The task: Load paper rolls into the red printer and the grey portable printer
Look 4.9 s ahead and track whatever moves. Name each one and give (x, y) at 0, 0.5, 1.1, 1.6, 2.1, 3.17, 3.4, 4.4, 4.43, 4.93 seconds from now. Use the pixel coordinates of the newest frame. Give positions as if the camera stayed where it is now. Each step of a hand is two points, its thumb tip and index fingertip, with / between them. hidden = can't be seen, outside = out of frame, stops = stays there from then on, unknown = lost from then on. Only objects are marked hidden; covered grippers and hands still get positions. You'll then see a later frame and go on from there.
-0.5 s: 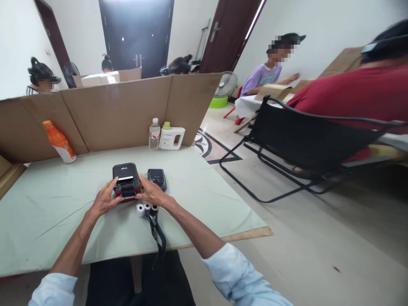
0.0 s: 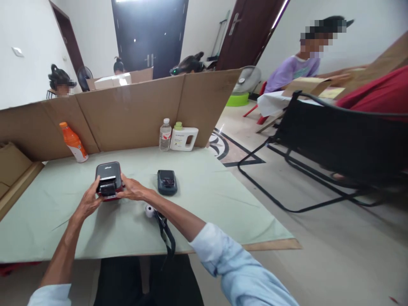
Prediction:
red and black printer: (109, 181) (95, 186) stops
grey portable printer: (167, 182) (167, 182) (166, 179) (139, 183) stops

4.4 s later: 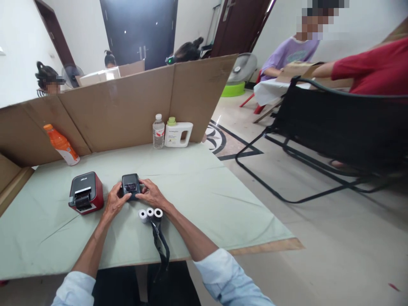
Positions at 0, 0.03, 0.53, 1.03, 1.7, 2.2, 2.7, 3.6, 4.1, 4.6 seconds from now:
left hand: (130, 194)/(124, 183) (129, 194)/(124, 184) (122, 184)/(123, 185) stops
right hand: (136, 196)/(135, 181) (136, 196)/(135, 181) (135, 198)/(135, 179) (136, 198)/(135, 179) (135, 197)/(136, 179) (135, 197)/(135, 180) (136, 197)/(136, 180) (135, 190)/(133, 177) (134, 181)/(131, 181) (132, 180)/(129, 177)

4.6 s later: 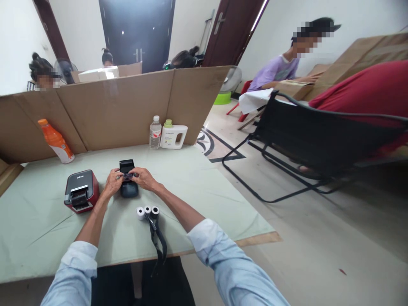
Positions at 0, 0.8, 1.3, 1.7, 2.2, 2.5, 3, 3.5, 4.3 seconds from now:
white paper roll with long dark tail: (140, 213) (140, 213) (140, 211) (141, 209) (130, 211) stops
white paper roll with short dark tail: (147, 211) (147, 211) (147, 211) (147, 211) (147, 211) (148, 206) (143, 205) (142, 195) (139, 225)
thin black paper roll: (127, 176) (153, 187) (163, 206) stops
left hand: (124, 177)/(125, 178) (149, 185)/(152, 184) (161, 207)/(169, 208) (140, 216)/(143, 206) (123, 213)/(135, 206) (143, 211)/(153, 201) (136, 209)/(145, 203) (135, 199)/(140, 195) (134, 226)/(149, 222)
right hand: (130, 178)/(127, 175) (167, 188)/(166, 192) (174, 227)/(171, 228) (172, 231)/(170, 227) (173, 234)/(168, 231) (174, 235)/(168, 228) (178, 226)/(174, 217) (143, 201)/(144, 192) (142, 226)/(139, 222)

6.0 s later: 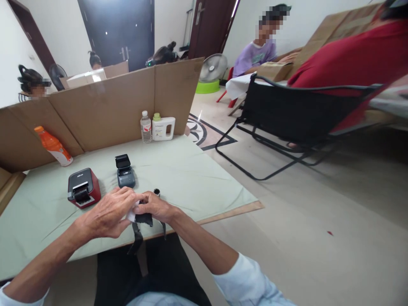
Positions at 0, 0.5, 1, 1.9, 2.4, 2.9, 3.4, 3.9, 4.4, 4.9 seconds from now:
white paper roll with short dark tail: (133, 212) (135, 213) (136, 213) (128, 187) (125, 176) (126, 174) (126, 169) (126, 171) (126, 173) hidden
left hand: (129, 216)/(147, 202) (130, 222)/(143, 202) (133, 225)/(140, 200) (127, 190)/(127, 185) (124, 179)/(124, 176) (123, 177)/(125, 173) (124, 171)/(127, 167) (123, 172)/(126, 170) (120, 169)/(120, 164) (119, 177)/(123, 172)
right hand: (133, 211)/(130, 210) (137, 215)/(134, 214) (139, 215)/(136, 215) (129, 192)/(126, 187) (130, 190)/(127, 176) (132, 184)/(131, 183) (131, 176)/(131, 178) (129, 178)/(129, 180) (129, 180)/(130, 183) (130, 186)/(130, 186)

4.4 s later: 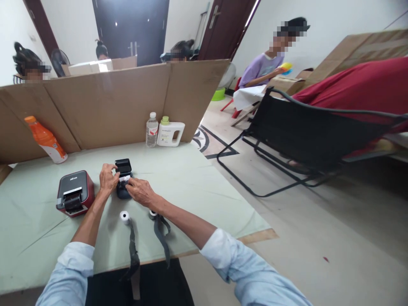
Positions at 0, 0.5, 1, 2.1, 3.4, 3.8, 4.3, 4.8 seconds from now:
red and black printer: (75, 193) (75, 193) (75, 193) (75, 193) (75, 193) (73, 198) (92, 193) (116, 191)
grey portable printer: (124, 183) (125, 185) (124, 185) (134, 180) (155, 181) stops
left hand: (119, 173)/(119, 168) (117, 183)/(122, 177) (123, 199)/(121, 180) (131, 193)/(130, 174) (63, 194)/(50, 185) (70, 202)/(65, 193) (98, 203)/(88, 184) (121, 208)/(110, 181)
right hand: (128, 188)/(129, 191) (129, 195)/(129, 195) (134, 194)/(128, 178) (141, 189)/(138, 173) (168, 185)/(168, 176) (94, 207)/(95, 187) (101, 210)/(99, 190) (127, 205)/(121, 187)

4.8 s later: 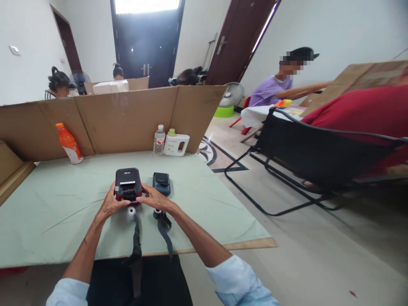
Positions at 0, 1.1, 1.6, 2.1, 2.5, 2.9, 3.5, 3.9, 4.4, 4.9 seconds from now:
white paper roll with dark core and tail: (157, 213) (157, 213) (157, 213) (157, 213) (157, 213) (157, 213) (157, 213) (154, 213) (150, 212) (145, 211)
thin black paper roll: (164, 207) (164, 207) (164, 207) (164, 207) (164, 207) (164, 207) (164, 207) (160, 207) (155, 207) (150, 207)
small paper roll with dark strip: hidden hidden hidden (128, 185) (126, 187) (122, 180) (157, 186) (174, 212) (164, 202) (155, 206)
left hand: (130, 201)/(122, 179) (121, 198)/(120, 189) (119, 197)/(119, 190) (118, 196)/(119, 186) (121, 191)/(123, 186) (124, 185)/(124, 180) (155, 189)/(160, 186) (171, 207)/(176, 209) (156, 204)/(164, 208) (151, 199)/(158, 197)
right hand: (136, 200)/(132, 185) (138, 199)/(135, 181) (140, 199)/(135, 182) (138, 197)/(135, 181) (132, 187)/(126, 183) (127, 170)/(124, 174) (180, 191)/(178, 195) (193, 226)/(190, 229) (180, 229)/(177, 231) (168, 251)/(165, 245)

